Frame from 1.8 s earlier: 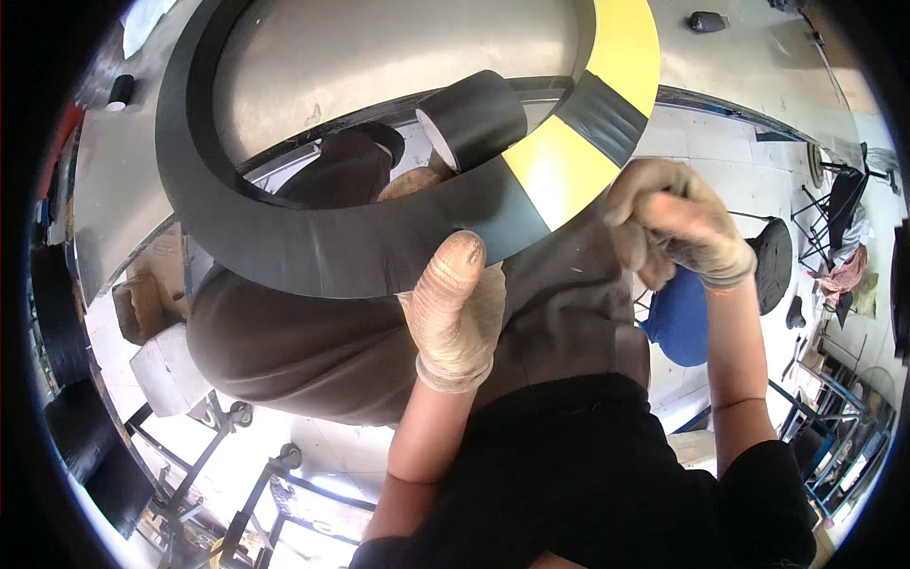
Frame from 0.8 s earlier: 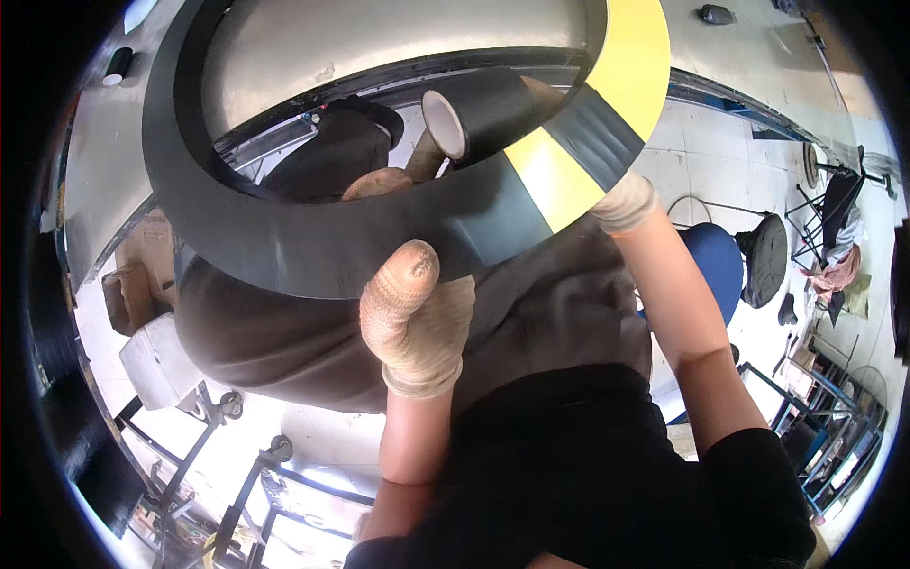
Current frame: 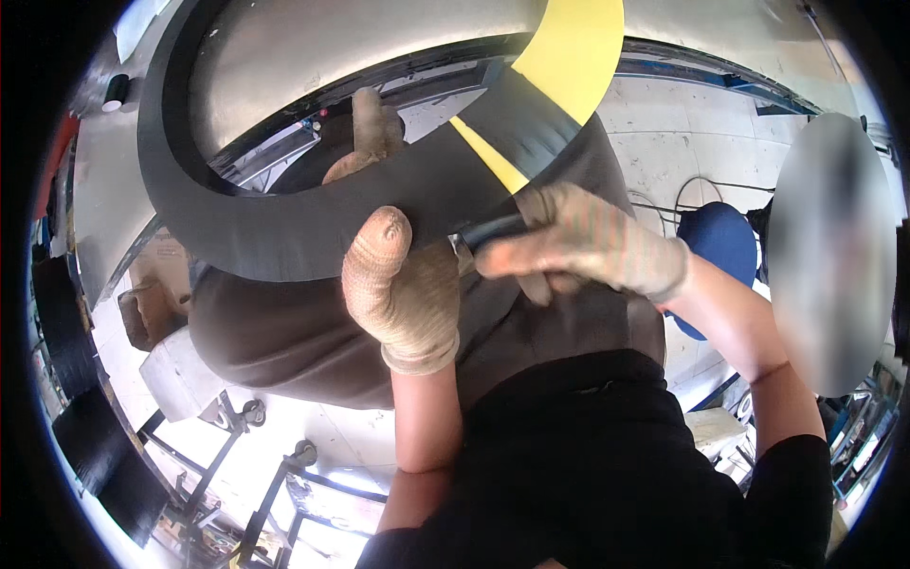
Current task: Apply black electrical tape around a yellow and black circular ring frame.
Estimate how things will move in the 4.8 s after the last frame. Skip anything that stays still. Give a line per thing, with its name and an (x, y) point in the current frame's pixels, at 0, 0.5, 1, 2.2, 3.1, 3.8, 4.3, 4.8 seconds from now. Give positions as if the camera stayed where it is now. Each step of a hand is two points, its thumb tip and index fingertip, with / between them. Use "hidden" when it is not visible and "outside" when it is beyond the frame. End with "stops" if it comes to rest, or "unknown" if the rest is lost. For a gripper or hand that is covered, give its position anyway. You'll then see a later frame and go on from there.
yellow and black ring frame: (327, 228) (330, 226) (300, 230) (320, 233) (297, 248) (317, 244) (298, 226) (255, 245)
roll of black tape: (498, 239) (413, 107) (469, 136) (417, 90) (384, 111) (506, 235) (371, 95) (350, 206)
left hand: (392, 223)/(363, 133) (388, 235)/(365, 147) (370, 227)/(356, 133) (405, 205)/(395, 131) (338, 256)/(332, 162) (368, 235)/(367, 142) (311, 249)/(311, 154) (300, 231)/(294, 146)
right hand: (490, 260)/(496, 252) (598, 178)/(555, 182) (541, 135)/(481, 200) (462, 76)/(393, 95) (553, 152)/(505, 143) (501, 242)/(504, 232) (671, 162)/(589, 174) (373, 322)/(345, 218)

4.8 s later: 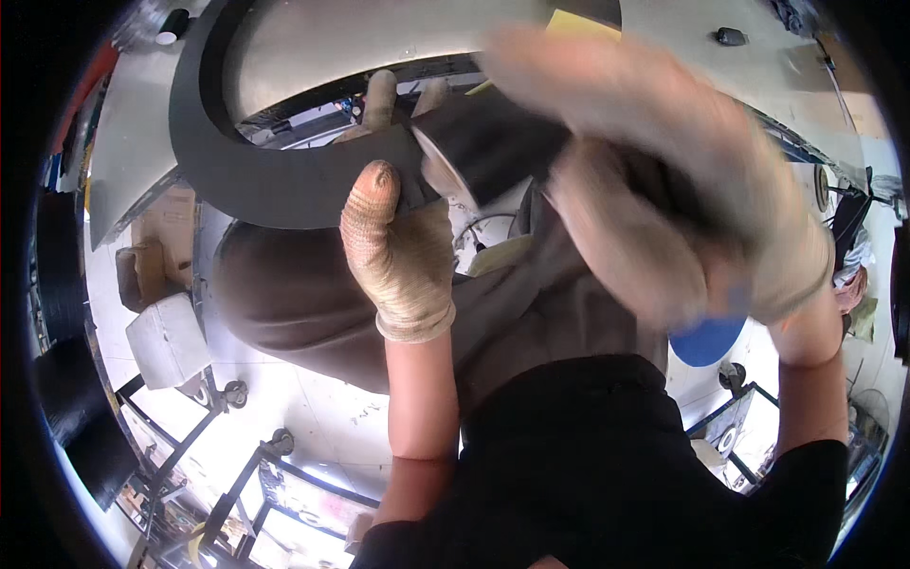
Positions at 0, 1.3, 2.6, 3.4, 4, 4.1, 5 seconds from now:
yellow and black ring frame: (320, 188) (426, 199) (432, 181) (447, 181) (387, 203) (387, 203) (404, 202)
roll of black tape: (486, 145) (524, 118) (551, 94) (533, 101) (470, 111) (481, 113) (519, 103)
left hand: (380, 178)/(374, 106) (532, 213)/(484, 144) (516, 194)/(483, 123) (531, 196)/(487, 119) (421, 207)/(442, 142) (446, 209)/(453, 138) (481, 199)/(474, 124)
right hand: (503, 241)/(459, 162) (654, 140)/(604, 177) (730, 170)/(664, 164) (560, 150)/(542, 121) (569, 78)/(493, 153) (511, 55)/(453, 139) (680, 201)/(631, 215)

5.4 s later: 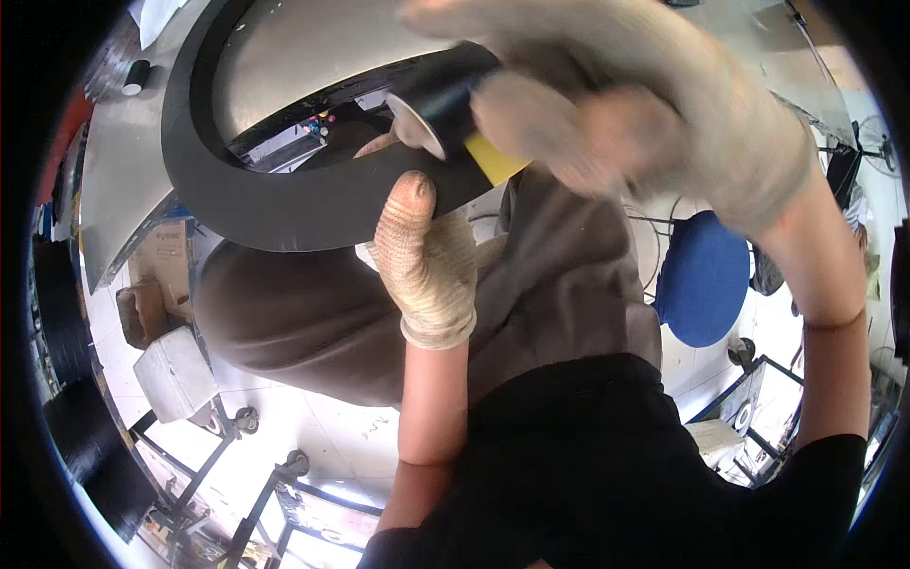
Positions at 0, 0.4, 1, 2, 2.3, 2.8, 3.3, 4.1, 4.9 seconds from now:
yellow and black ring frame: (334, 208) (350, 211) (351, 211) (337, 208) (310, 196) (307, 201) (322, 201) (383, 178) (392, 182)
roll of black tape: (445, 100) (443, 122) (442, 87) (432, 84) (382, 95) (485, 236) (411, 111) (470, 90) (532, 217)
left hand: (398, 185)/(403, 120) (421, 200)/(391, 133) (458, 171)/(427, 128) (405, 207)/(371, 144) (303, 215)/(329, 134) (356, 192)/(345, 125) (393, 180)/(371, 123) (457, 175)/(438, 117) (453, 179)/(426, 114)
right hand: (500, 120)/(473, 101) (488, 162)/(479, 133) (603, 42)/(513, 78) (559, 126)/(533, 141) (540, 34)/(476, 87) (474, 245)/(475, 248) (532, 112)/(470, 87) (633, 78)/(580, 165) (517, 217)/(519, 232)

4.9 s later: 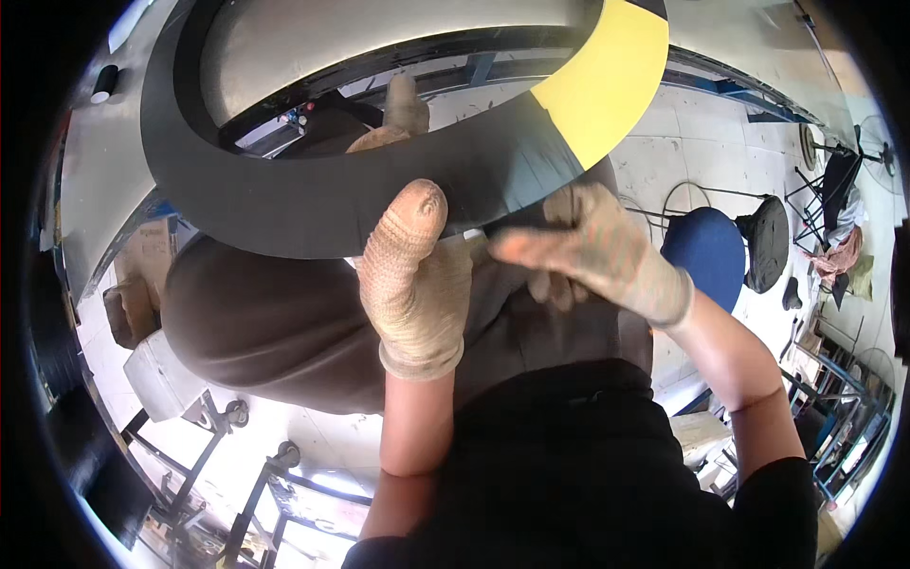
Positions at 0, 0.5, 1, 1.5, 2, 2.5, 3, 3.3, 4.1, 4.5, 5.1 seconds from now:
yellow and black ring frame: (355, 203) (345, 206) (341, 205) (340, 215) (319, 233) (310, 227) (314, 229) (318, 226) (306, 212) (291, 226) (258, 223)
roll of black tape: (520, 230) (469, 78) (590, 161) (438, 73) (411, 105) (532, 283) (425, 90) (412, 89) (433, 79) (376, 100) (342, 87)
left hand: (423, 205)/(398, 116) (426, 205)/(406, 121) (458, 179)/(413, 103) (403, 215)/(368, 128) (394, 236)/(376, 139) (391, 232)/(369, 128) (402, 213)/(390, 126) (432, 202)/(432, 112) (401, 201)/(359, 126) (333, 250)/(315, 153) (315, 231)/(311, 140)
right hand: (503, 234)/(505, 245) (627, 175)/(562, 146) (672, 195)/(558, 105) (487, 117)/(460, 88) (622, 118)/(531, 148) (503, 304)/(512, 309) (587, 169)/(537, 176) (487, 13)/(425, 103) (506, 98)/(473, 89) (584, 63)/(496, 112) (364, 17)/(329, 76)

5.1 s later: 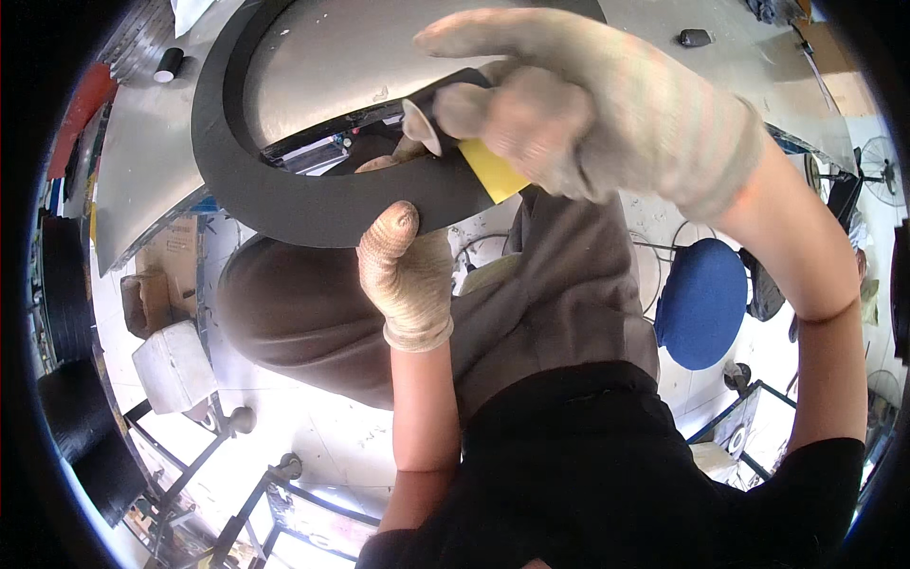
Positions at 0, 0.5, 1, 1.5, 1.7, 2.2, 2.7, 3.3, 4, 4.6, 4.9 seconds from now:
yellow and black ring frame: (348, 208) (375, 209) (378, 212) (372, 220) (374, 221) (376, 227) (375, 210) (370, 244) (362, 247) (377, 251) (382, 241)
roll of black tape: (448, 114) (453, 123) (456, 114) (539, 257) (456, 140) (461, 118) (551, 242) (450, 149) (575, 261) (469, 130) (459, 128)
left hand: (403, 218)/(396, 150) (404, 225)/(393, 151) (475, 194)/(446, 128) (435, 221)/(409, 149) (430, 221)/(402, 157) (471, 204)/(447, 149) (445, 198)/(401, 137) (424, 252)/(383, 183) (424, 244)/(388, 176) (476, 231)/(438, 173) (478, 219)/(468, 148)
right hand: (477, 71)/(430, 104) (515, 155)/(498, 142) (631, 93)/(554, 120) (533, 266)/(524, 271) (509, 184)/(492, 162) (622, 122)/(559, 119) (537, 258)/(534, 274) (574, 179)/(540, 184) (551, 278)/(553, 285) (576, 156)/(547, 153) (529, 86)/(480, 132)

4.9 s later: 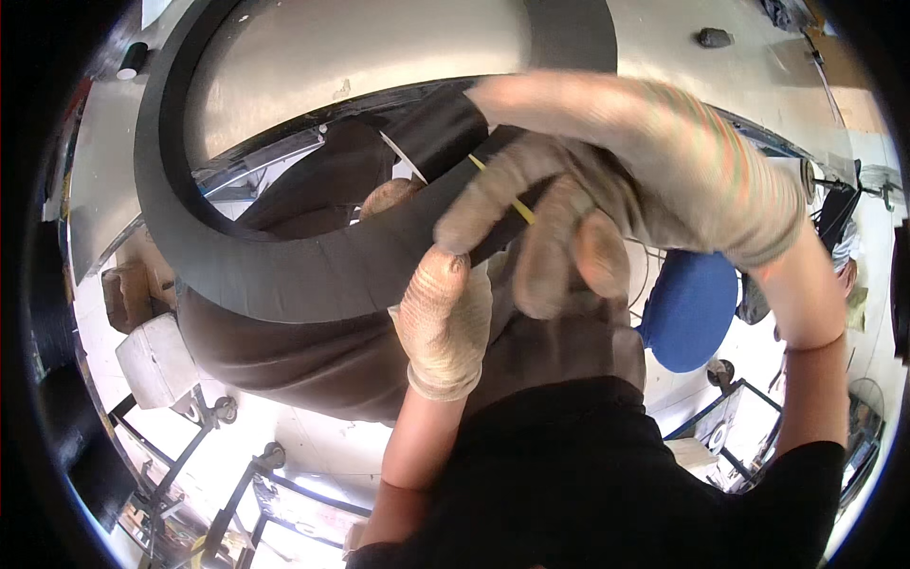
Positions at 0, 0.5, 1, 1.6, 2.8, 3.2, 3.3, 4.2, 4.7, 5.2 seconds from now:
yellow and black ring frame: (341, 273) (364, 266) (355, 260) (296, 251) (312, 250) (311, 246) (309, 247) (305, 272) (317, 272) (341, 256)
roll of black tape: (434, 134) (440, 126) (447, 119) (428, 149) (407, 114) (401, 118) (397, 118) (383, 134) (539, 256) hidden
left hand: (451, 256)/(446, 153) (454, 257)/(401, 153) (429, 279)/(401, 151) (336, 255)/(339, 160) (409, 246)/(371, 141) (390, 247)/(367, 128) (387, 247)/(363, 129) (360, 283)/(333, 175) (347, 293)/(335, 175) (358, 293)/(354, 176)
right hand: (524, 88)/(459, 139) (516, 225)/(514, 217) (576, 158)/(547, 163) (505, 283)/(402, 186) (545, 108)/(531, 130) (390, 66)/(411, 138) (370, 41)/(414, 132) (380, 108)/(367, 145) (516, 257)/(537, 312) (473, 240)/(459, 222)

